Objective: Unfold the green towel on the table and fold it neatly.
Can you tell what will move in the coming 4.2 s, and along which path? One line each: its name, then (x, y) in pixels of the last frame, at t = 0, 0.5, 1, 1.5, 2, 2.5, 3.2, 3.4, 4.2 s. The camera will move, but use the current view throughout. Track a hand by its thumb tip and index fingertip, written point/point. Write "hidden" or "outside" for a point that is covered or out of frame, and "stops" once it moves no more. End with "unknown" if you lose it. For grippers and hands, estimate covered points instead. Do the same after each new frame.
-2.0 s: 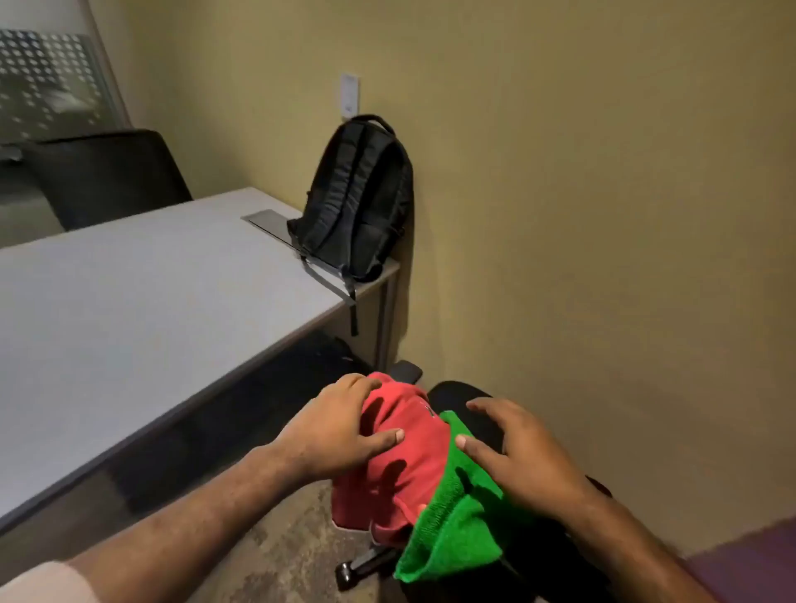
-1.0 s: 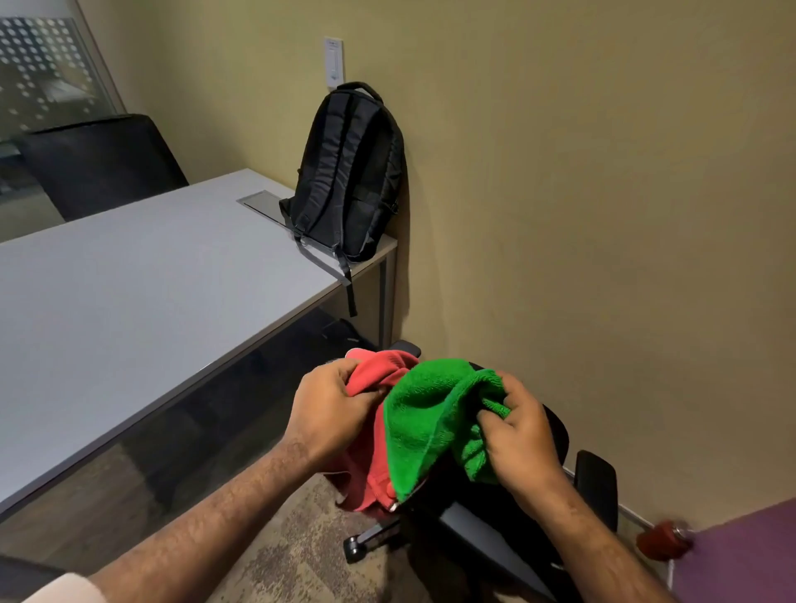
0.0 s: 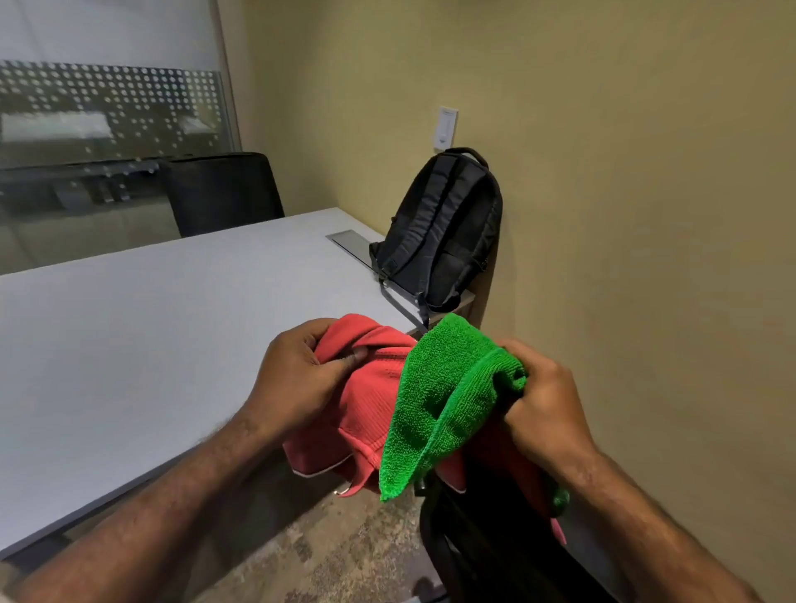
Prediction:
green towel: (445, 395) (316, 284) (268, 162) (241, 249) (265, 296) (248, 312) (255, 299) (262, 280) (232, 274)
red polo shirt: (367, 400) (223, 295) (195, 214) (198, 260) (200, 317) (198, 333) (211, 297) (211, 288) (198, 273)
left hand: (371, 352)/(368, 329) (232, 253)/(233, 227) (190, 145)/(184, 119) (178, 241)/(172, 228) (170, 324)/(165, 327) (165, 357)/(135, 389) (171, 310)/(185, 320) (185, 310)/(178, 331) (196, 294)/(189, 307)
right hand: (489, 396)/(472, 360) (352, 277)/(333, 249) (286, 152)/(273, 132) (247, 243)/(243, 230) (276, 302)/(273, 288) (245, 333)/(253, 311) (255, 313)/(259, 303) (264, 293)/(270, 284) (241, 293)/(246, 276)

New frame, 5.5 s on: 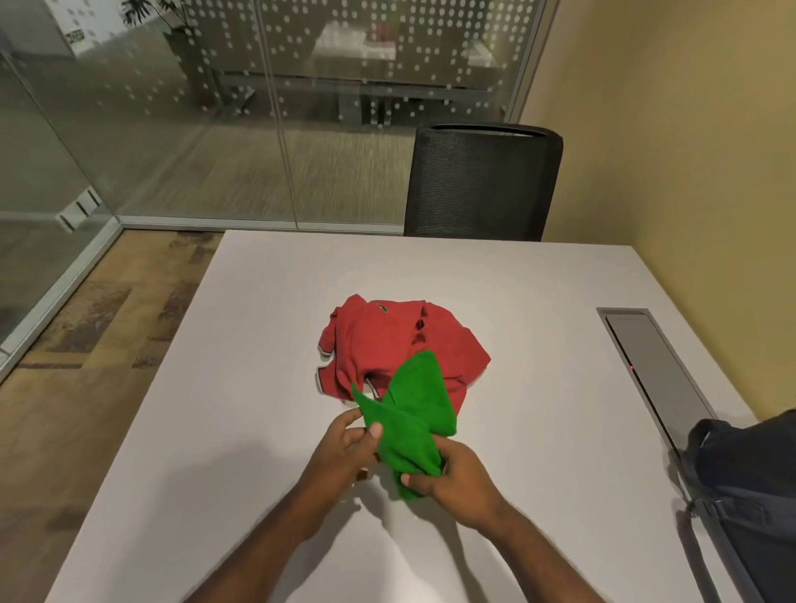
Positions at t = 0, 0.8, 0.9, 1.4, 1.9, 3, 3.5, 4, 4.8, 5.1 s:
green towel: (410, 420) (387, 492) (383, 501) (411, 525) (403, 517) (383, 473) (374, 440) (378, 365) (385, 454) (375, 505)
left hand: (385, 427)/(374, 410) (381, 441)/(384, 441) (377, 442)/(381, 442) (368, 450)/(389, 379) (358, 439)/(359, 425) (362, 428)/(364, 419) (273, 393)/(285, 371) (231, 268)/(235, 252) (250, 549)/(259, 540) outside
right hand: (403, 479)/(401, 450) (362, 495)/(372, 470) (372, 480)/(375, 474) (391, 440)/(371, 443) (411, 477)/(410, 465) (444, 461)/(448, 469) (544, 374)/(528, 365) (561, 305)/(551, 286) (509, 514)/(509, 524) (508, 581)/(506, 594)

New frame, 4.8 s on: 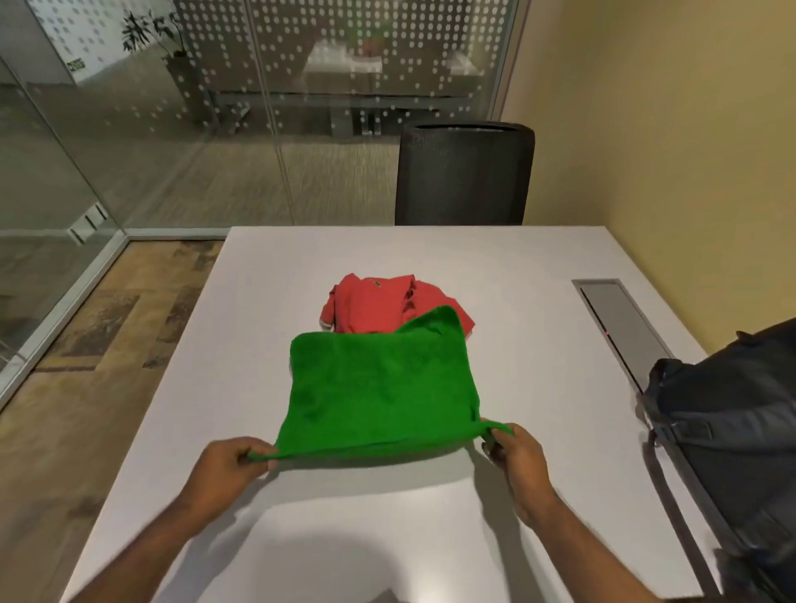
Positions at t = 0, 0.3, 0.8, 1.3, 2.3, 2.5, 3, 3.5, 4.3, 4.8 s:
green towel: (381, 392) (375, 439) (372, 434) (381, 464) (386, 457) (387, 454) (386, 462) (383, 485) (390, 459) (385, 455)
left hand: (268, 472)/(275, 461) (265, 550)/(268, 543) (273, 478)/(277, 477) (272, 476)/(280, 487) (332, 486)/(324, 436) (333, 485)/(324, 435) (328, 496)/(322, 448) (284, 529)/(292, 493) (308, 513)/(304, 471) (297, 505)/(280, 498)
right hand: (488, 433)/(489, 442) (491, 493)/(489, 501) (488, 471)/(481, 475) (492, 481)/(482, 489) (454, 406)/(449, 403) (478, 374)/(474, 372) (465, 487)/(458, 452) (491, 502)/(500, 491) (493, 473)/(494, 465) (496, 465)/(485, 460)

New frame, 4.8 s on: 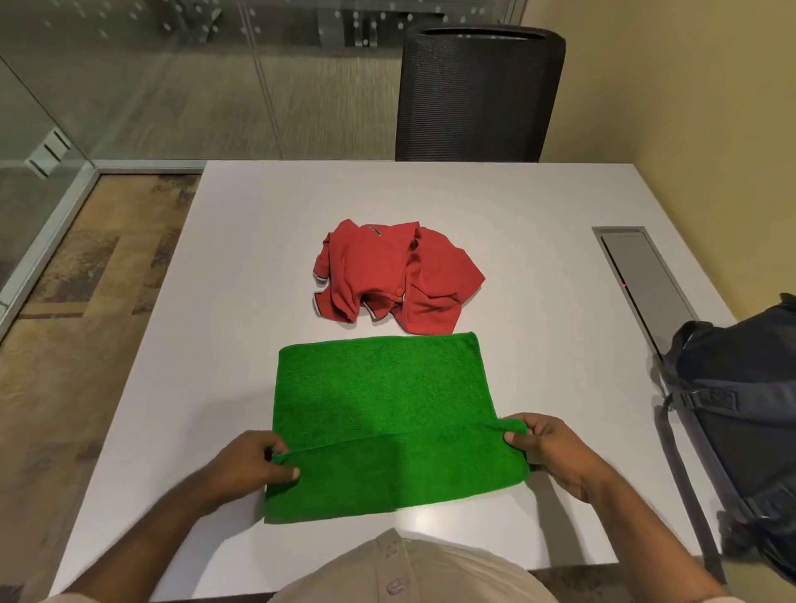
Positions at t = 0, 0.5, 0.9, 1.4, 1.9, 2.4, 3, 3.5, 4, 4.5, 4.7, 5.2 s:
green towel: (388, 425) (391, 393) (387, 390) (387, 395) (380, 406) (379, 431) (383, 447) (381, 448) (384, 443) (390, 418) (389, 417) (391, 410)
left hand: (296, 478)/(278, 471) (298, 358)/(300, 357) (299, 359)/(295, 354) (294, 389)/(288, 399) (284, 420)/(259, 413) (270, 468)/(258, 462) (265, 463)/(250, 471) (276, 523)/(282, 510) (255, 501)/(260, 496) (272, 419)/(275, 413) (276, 400)/(278, 394) (283, 382)/(284, 383)
right hand: (505, 438)/(494, 431) (497, 348)/(488, 346) (480, 343)/(480, 343) (482, 387)/(484, 383) (479, 407)/(486, 408) (493, 457)/(496, 447) (503, 482)/(514, 479) (491, 526)/(480, 501) (503, 499)/(504, 495) (513, 426)/(507, 427) (507, 403)/(502, 408) (495, 380)/(491, 386)

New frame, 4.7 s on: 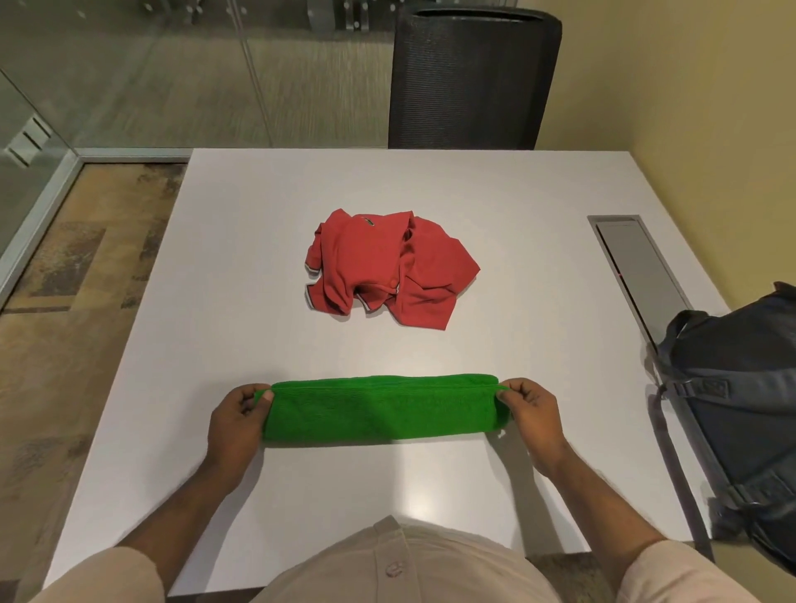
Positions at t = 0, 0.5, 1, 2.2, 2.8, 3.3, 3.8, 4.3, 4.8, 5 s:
green towel: (383, 410) (385, 404) (383, 405) (383, 405) (380, 407) (390, 439) (398, 444) (396, 443) (438, 438) (456, 441)
left hand: (269, 395)/(270, 389) (275, 377)/(276, 377) (310, 379)/(308, 371) (301, 438)/(305, 415) (261, 429)/(277, 415) (265, 409)/(263, 407) (290, 449)/(286, 424) (291, 441)/(295, 404) (445, 428)/(437, 377) (469, 417)/(462, 377)
right hand: (502, 395)/(497, 400) (491, 371)/(486, 378) (463, 369)/(470, 362) (453, 430)/(461, 387) (493, 426)/(486, 425) (508, 420)/(508, 425) (428, 434)/(425, 406) (393, 465)/(391, 412) (451, 378)/(398, 398) (455, 412)/(434, 407)

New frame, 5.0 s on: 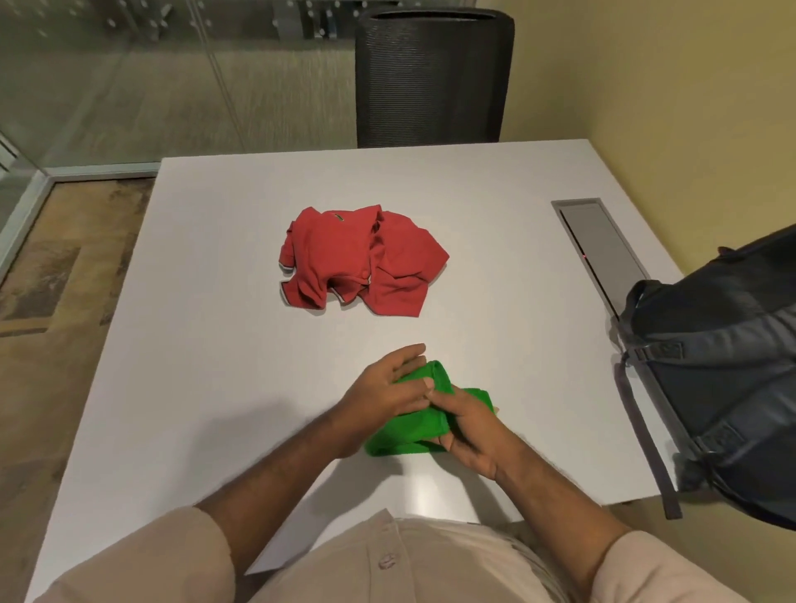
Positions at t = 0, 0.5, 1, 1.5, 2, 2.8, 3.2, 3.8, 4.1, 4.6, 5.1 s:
green towel: (425, 413) (453, 421) (460, 424) (462, 427) (461, 428) (432, 421) (410, 407) (336, 377) (271, 348) (161, 266) (173, 304)
left hand: (433, 387)/(427, 352) (419, 462)/(412, 386) (417, 473)/(419, 402) (418, 472)/(418, 400) (440, 462)/(435, 424) (394, 420)/(362, 391) (393, 410)/(412, 438) (318, 411)/(329, 384) (253, 379)/(260, 351) (144, 302)/(142, 273) (156, 339)/(150, 348)
right hand: (422, 385)/(404, 384) (484, 410)/(482, 401) (501, 410)/(500, 398) (509, 423)/(506, 399) (486, 441)/(469, 414) (456, 444)/(474, 430) (414, 423)/(416, 431) (348, 405)/(333, 385) (285, 379)/(269, 354) (176, 304)/(163, 280) (187, 339)/(210, 326)

